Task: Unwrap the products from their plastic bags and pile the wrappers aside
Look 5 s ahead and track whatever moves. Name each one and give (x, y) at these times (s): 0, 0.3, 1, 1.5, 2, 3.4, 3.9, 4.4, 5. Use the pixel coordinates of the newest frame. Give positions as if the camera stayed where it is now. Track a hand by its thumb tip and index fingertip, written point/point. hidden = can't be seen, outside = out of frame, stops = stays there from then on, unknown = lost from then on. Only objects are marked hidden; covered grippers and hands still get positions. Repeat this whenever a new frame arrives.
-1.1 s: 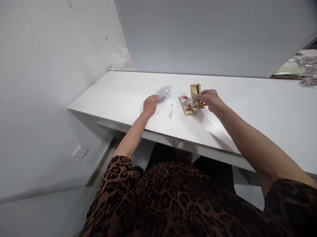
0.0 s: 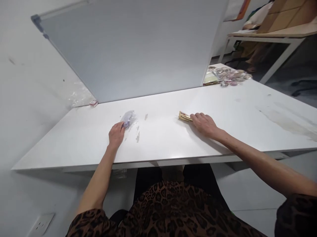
gold foil sachets: (185, 117) (212, 110) (211, 71) hidden hidden hidden hidden hidden hidden
purple packets: (128, 120) (127, 120) (126, 122) (126, 120) (157, 111) (174, 121) (165, 114) (165, 117) (158, 115)
clear plastic wrapper: (130, 117) (129, 116) (128, 118) (128, 116) (155, 103) (182, 104) (189, 105) (182, 112) (180, 124)
left hand: (123, 127)/(125, 122) (122, 127)/(124, 122) (121, 128)/(121, 125) (122, 125)/(122, 125) (146, 109)/(146, 119) (168, 115)/(158, 111) (161, 116)/(159, 113) (163, 117)/(160, 114) (153, 115)/(153, 113)
right hand: (194, 119)/(193, 120) (214, 113)/(216, 116) (217, 69)/(223, 68) (207, 102)/(208, 100) (172, 114)/(172, 111) (186, 96)/(185, 101) unknown

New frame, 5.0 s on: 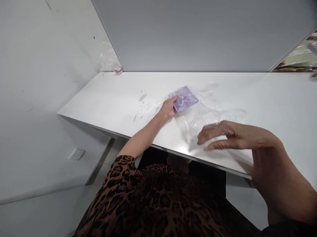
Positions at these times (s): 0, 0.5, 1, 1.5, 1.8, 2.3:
purple packets: (184, 99) (189, 104) (193, 104) (197, 104) (195, 99) (190, 103)
clear plastic wrapper: (208, 117) (209, 131) (208, 129) (213, 128) (211, 128) (214, 126)
left hand: (178, 97)/(179, 95) (185, 98)/(183, 99) unknown
right hand: (208, 148)/(201, 148) (202, 114)/(199, 104) (210, 92)/(209, 93) (242, 77)/(226, 88) (208, 102)/(207, 106) (213, 94)/(217, 102)

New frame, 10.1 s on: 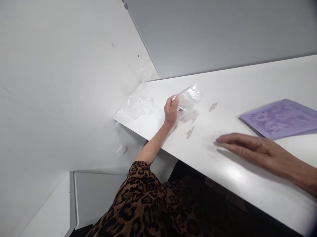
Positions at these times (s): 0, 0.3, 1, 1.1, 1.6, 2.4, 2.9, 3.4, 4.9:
red and white packets: (182, 100) (246, 150) hidden (271, 193) hidden hidden hidden hidden (263, 196)
clear plastic wrapper: (188, 97) (231, 130) (255, 126) (255, 126) (255, 133) (283, 115) outside outside (234, 93)
left hand: (177, 95)/(178, 95) (215, 113)/(211, 122) (237, 124)/(236, 121) (229, 116)/(236, 120) (243, 127)/(241, 125) (229, 118)/(229, 117) (226, 114)/(223, 108) (239, 122)/(234, 115) (226, 116)/(218, 106)
right hand: (226, 147)/(218, 142) (231, 144)/(244, 110) (253, 120)/(250, 130) (252, 118)/(249, 128) (257, 125)/(249, 128) (277, 110)/(273, 111) (261, 120)/(265, 123) (274, 117)/(274, 119) (231, 138)/(241, 119)

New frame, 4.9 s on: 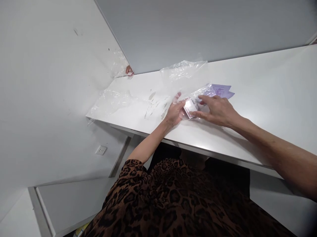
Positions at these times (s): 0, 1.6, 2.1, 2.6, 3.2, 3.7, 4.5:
purple packets: (219, 92) (219, 92) (219, 92) (219, 92) (212, 90) (217, 78) (227, 72)
red and white packets: (191, 108) hidden hidden (251, 90) stops
clear plastic wrapper: (186, 78) (161, 90) (127, 103) (101, 113) (100, 110) stops
left hand: (185, 96)/(181, 92) (142, 96)/(144, 91) unknown

